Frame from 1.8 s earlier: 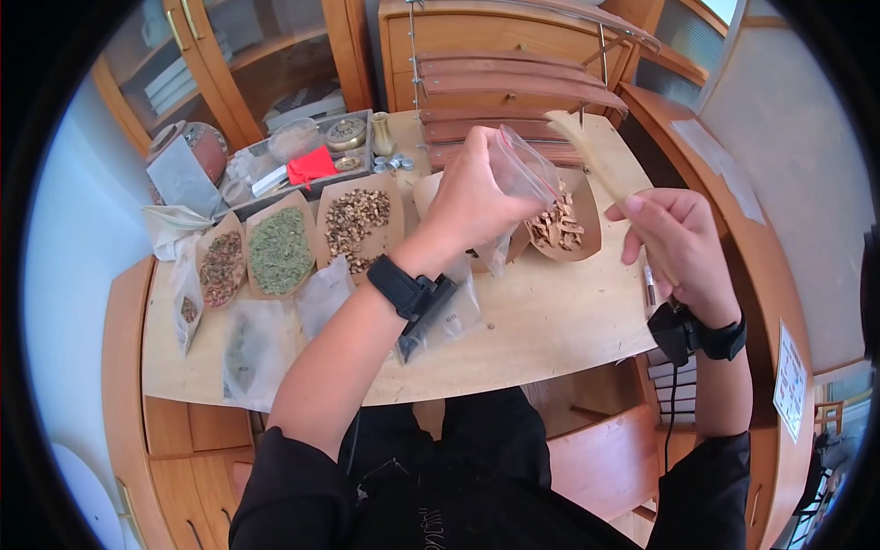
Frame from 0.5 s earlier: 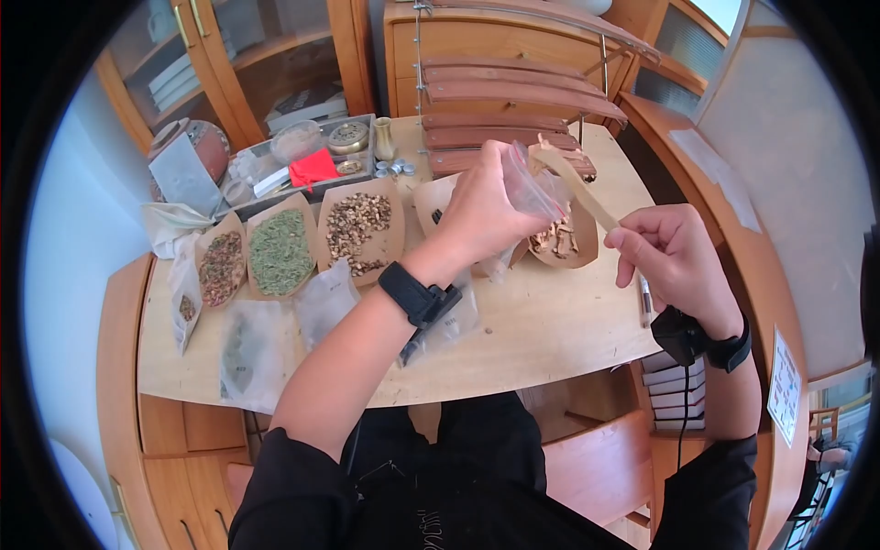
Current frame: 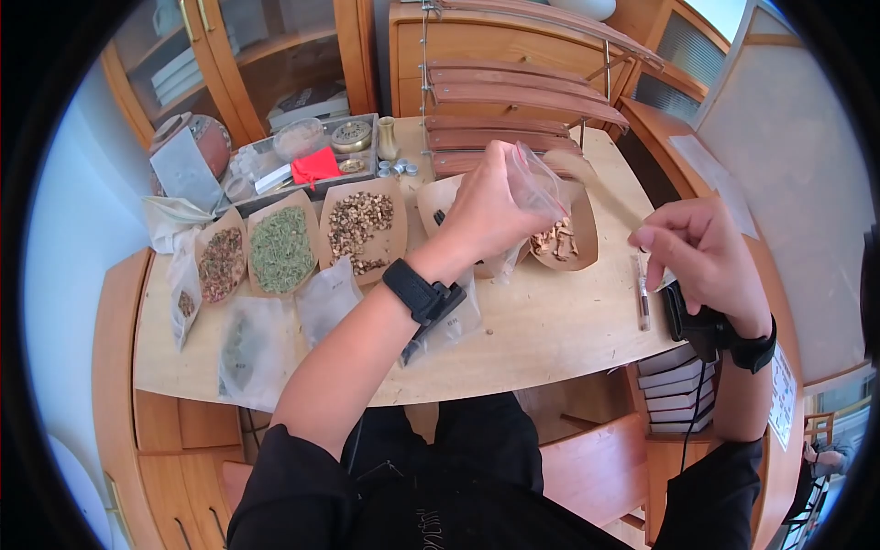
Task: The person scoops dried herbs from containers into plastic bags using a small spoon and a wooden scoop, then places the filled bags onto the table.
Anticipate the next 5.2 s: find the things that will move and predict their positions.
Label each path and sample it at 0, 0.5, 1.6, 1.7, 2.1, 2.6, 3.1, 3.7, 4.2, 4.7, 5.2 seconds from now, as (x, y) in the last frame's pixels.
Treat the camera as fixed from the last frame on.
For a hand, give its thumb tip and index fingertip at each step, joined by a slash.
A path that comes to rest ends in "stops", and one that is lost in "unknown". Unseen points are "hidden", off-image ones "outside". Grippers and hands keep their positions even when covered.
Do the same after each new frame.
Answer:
clear plastic zip bag: (531, 197) (521, 192) (525, 197) (524, 195) (525, 197) (514, 188) (509, 187) (512, 191) (519, 192) (512, 188) (507, 189)
wooden tongs: (619, 212) (605, 267) (598, 264) (591, 260) (621, 228) (612, 218) (580, 237) (600, 242) (612, 212) (589, 228) (581, 234)
left hand: (554, 218)/(519, 159) (539, 208)/(507, 153) (546, 219)/(513, 159) (549, 218)/(510, 161) (545, 219)/(513, 159) (537, 206)/(502, 148) (533, 206)/(499, 150) (534, 212)/(502, 155) (543, 212)/(505, 157) (533, 208)/(502, 152) (526, 208)/(497, 151)
right hand: (644, 233)/(642, 255) (615, 266)/(617, 290) (606, 257)/(600, 279) (599, 256)/(595, 276) (635, 233)/(623, 255) (625, 221)/(615, 243) (582, 224)/(577, 246) (598, 228)/(590, 247) (622, 216)/(607, 239) (596, 216)/(587, 237) (582, 218)/(577, 246)

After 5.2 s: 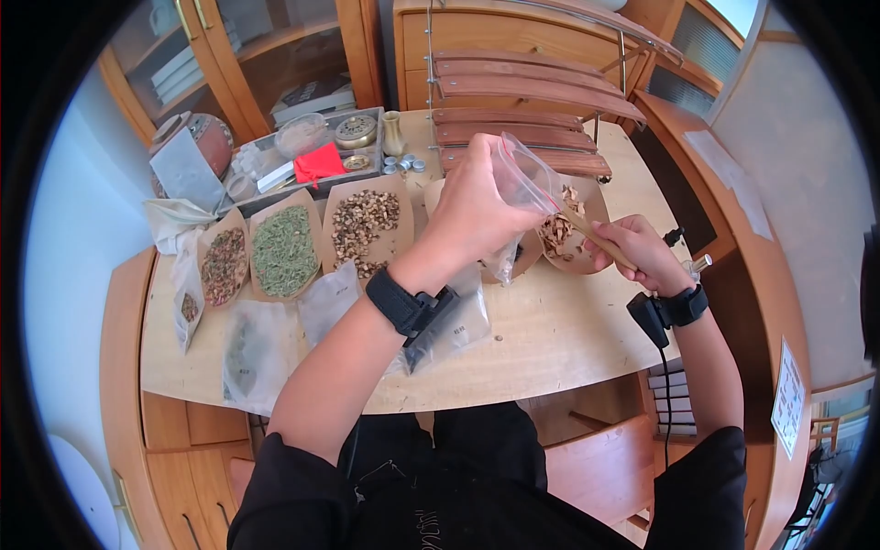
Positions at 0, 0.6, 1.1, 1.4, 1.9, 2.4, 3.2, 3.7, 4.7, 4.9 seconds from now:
wooden tongs: (595, 236) (574, 234) (622, 209) (617, 203) (620, 245) (595, 249) (642, 196) (638, 180) (576, 236) (581, 231)
right hand: (598, 221)/(591, 249) (583, 244)/(592, 259) (633, 233)/(627, 249) (631, 228)/(620, 249) (632, 237)/(621, 263) (600, 237)/(591, 259) (653, 189)/(636, 214) (647, 205)/(633, 229) (590, 247)/(593, 264) (597, 244)/(596, 262)

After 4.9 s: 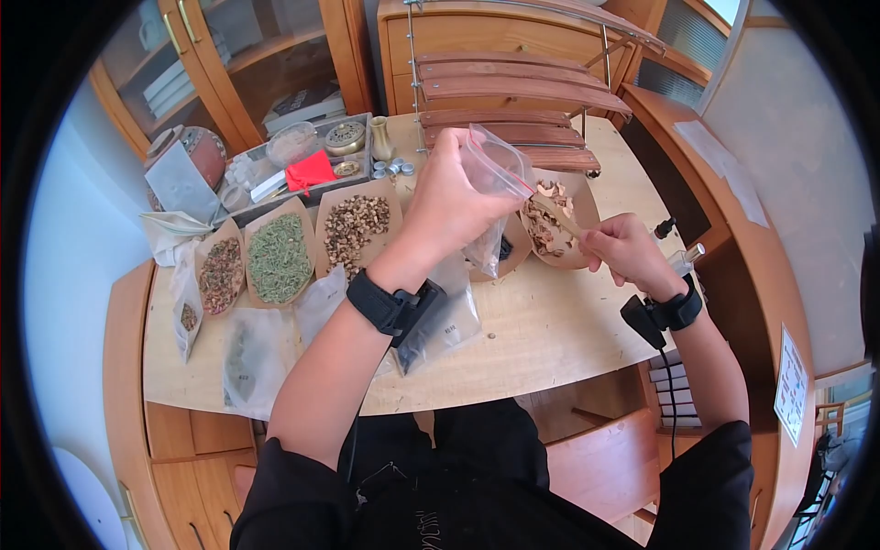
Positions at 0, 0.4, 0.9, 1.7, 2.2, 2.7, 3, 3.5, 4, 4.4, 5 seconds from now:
clear plastic zip bag: (492, 184) (494, 185) (500, 190) (506, 191) (502, 190) (508, 193) (513, 194) (514, 194) (501, 189) stops
wooden tongs: (569, 225) (581, 241) (583, 236) (615, 246) (585, 232) (604, 232) (620, 206) (596, 203) (601, 241) (584, 226) (588, 220)
left hand: (525, 195)/(477, 142) (528, 198)/(479, 144) (526, 206)/(487, 149) (529, 207)/(492, 150) (523, 207)/(486, 150) (531, 210)/(495, 153) (535, 212)/(502, 154) (537, 211)/(502, 150) (528, 203)/(486, 148) (525, 206)/(485, 148) (529, 209)/(492, 151)
right hand: (586, 238)/(587, 256) (593, 231)/(589, 258) (593, 236)/(586, 255) (628, 232)/(620, 257) (593, 227)/(586, 248) (606, 223)/(600, 246) (637, 210)/(626, 237) (619, 218)/(615, 240) (608, 230)/(604, 254) (585, 209)/(579, 235) (590, 217)/(585, 234)

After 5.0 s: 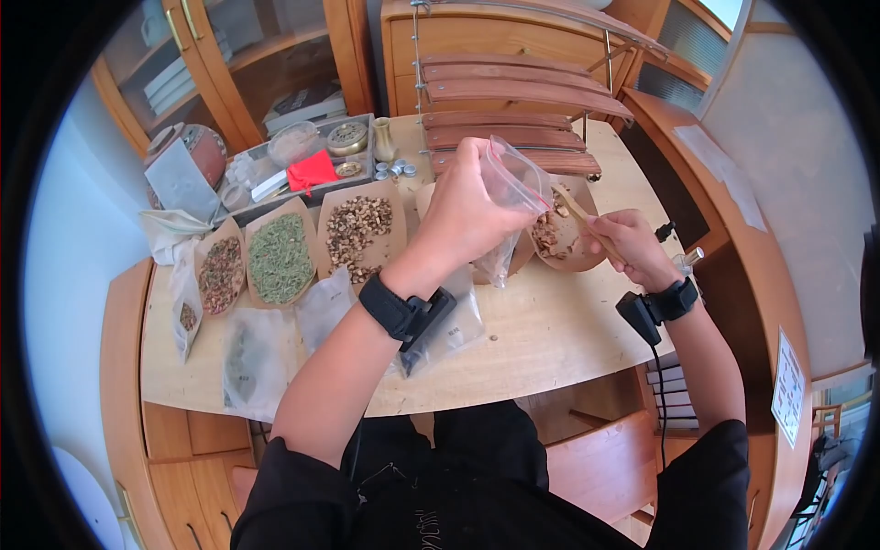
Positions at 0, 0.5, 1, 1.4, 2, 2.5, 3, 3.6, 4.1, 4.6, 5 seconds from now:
wooden tongs: (590, 224) (606, 198) (628, 203) (597, 234) (588, 223) (609, 195) (599, 229) (588, 231) (596, 196) (603, 232) (580, 227)
left hand: (533, 212)/(497, 154) (547, 217)/(511, 156) (545, 189)/(502, 146) (539, 186)/(491, 142) (534, 201)/(495, 151) (546, 211)/(504, 152) (543, 212)/(502, 152) (538, 213)/(496, 154) (551, 221)/(509, 158) (539, 210)/(495, 149) (533, 209)/(487, 151)
right hand: (592, 220)/(587, 237) (625, 212)/(622, 238) (631, 201)/(630, 227) (600, 225)/(599, 250) (590, 221)/(591, 243) (627, 213)/(627, 244) (602, 219)/(602, 244) (588, 227)/(587, 247) (622, 215)/(614, 241) (606, 224)/(606, 248) (580, 218)/(578, 239)

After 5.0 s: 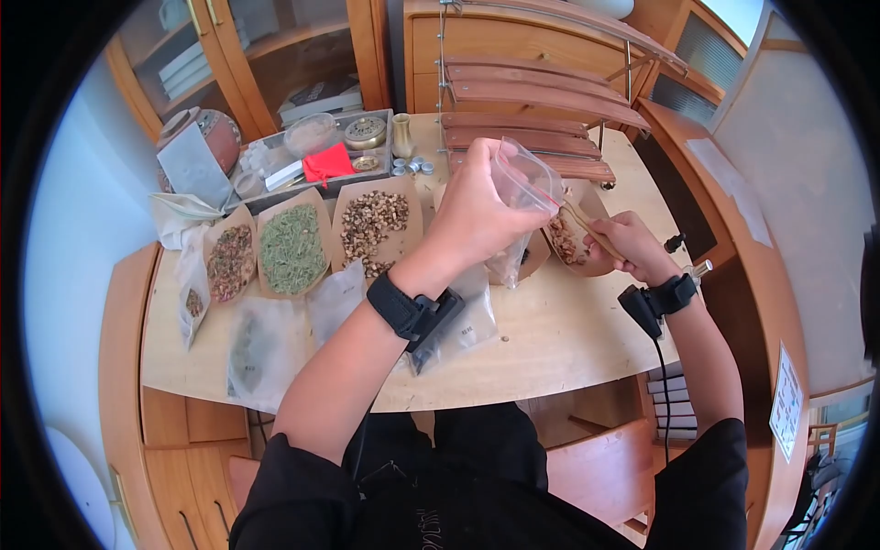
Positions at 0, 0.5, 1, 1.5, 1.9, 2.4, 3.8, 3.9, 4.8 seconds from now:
wooden tongs: (594, 234) (625, 205) (631, 225) (597, 248) (630, 210) (610, 248) (582, 236) (581, 234) (597, 215)
right hand: (595, 225)/(591, 245) (636, 213)/(624, 236) (641, 232)/(635, 255) (607, 255)/(615, 273) (644, 233)/(640, 254) (619, 241)/(618, 269) (591, 251)/(603, 244) (591, 248)/(603, 243) (623, 234)/(621, 243)

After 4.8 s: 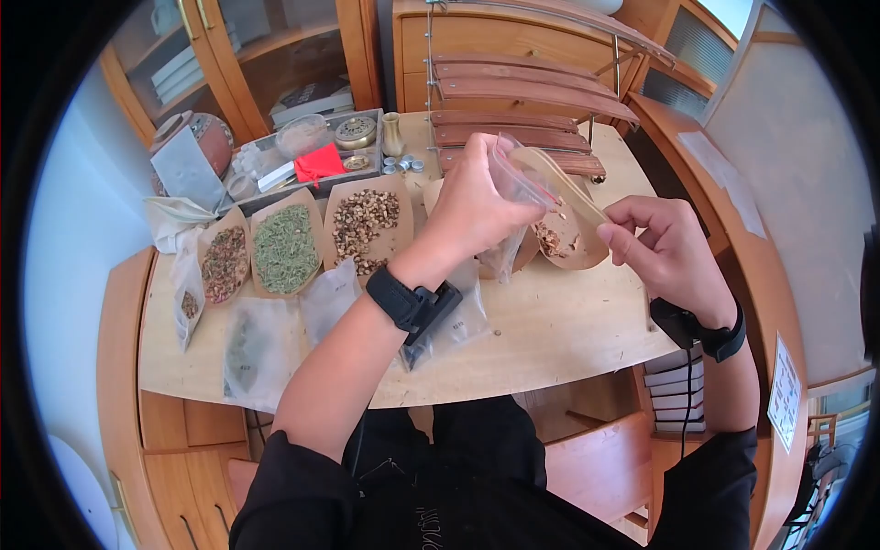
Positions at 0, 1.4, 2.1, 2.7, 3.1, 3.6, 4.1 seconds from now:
wooden tongs: (584, 206) (603, 242) (614, 202) (609, 216) (615, 208) (635, 237) (539, 322)
left hand: (543, 206)/(505, 149) (543, 187)/(494, 142) (556, 197)/(512, 146) (556, 200)/(511, 149) (556, 205)/(510, 151) (537, 179)/(482, 128) (551, 191)/(479, 130)
right hand: (610, 224)/(609, 233) (610, 245)/(605, 265) (629, 205)/(622, 230) (622, 236)/(622, 251) (625, 235)/(623, 242) (637, 261)/(639, 267) (562, 338)/(566, 324)

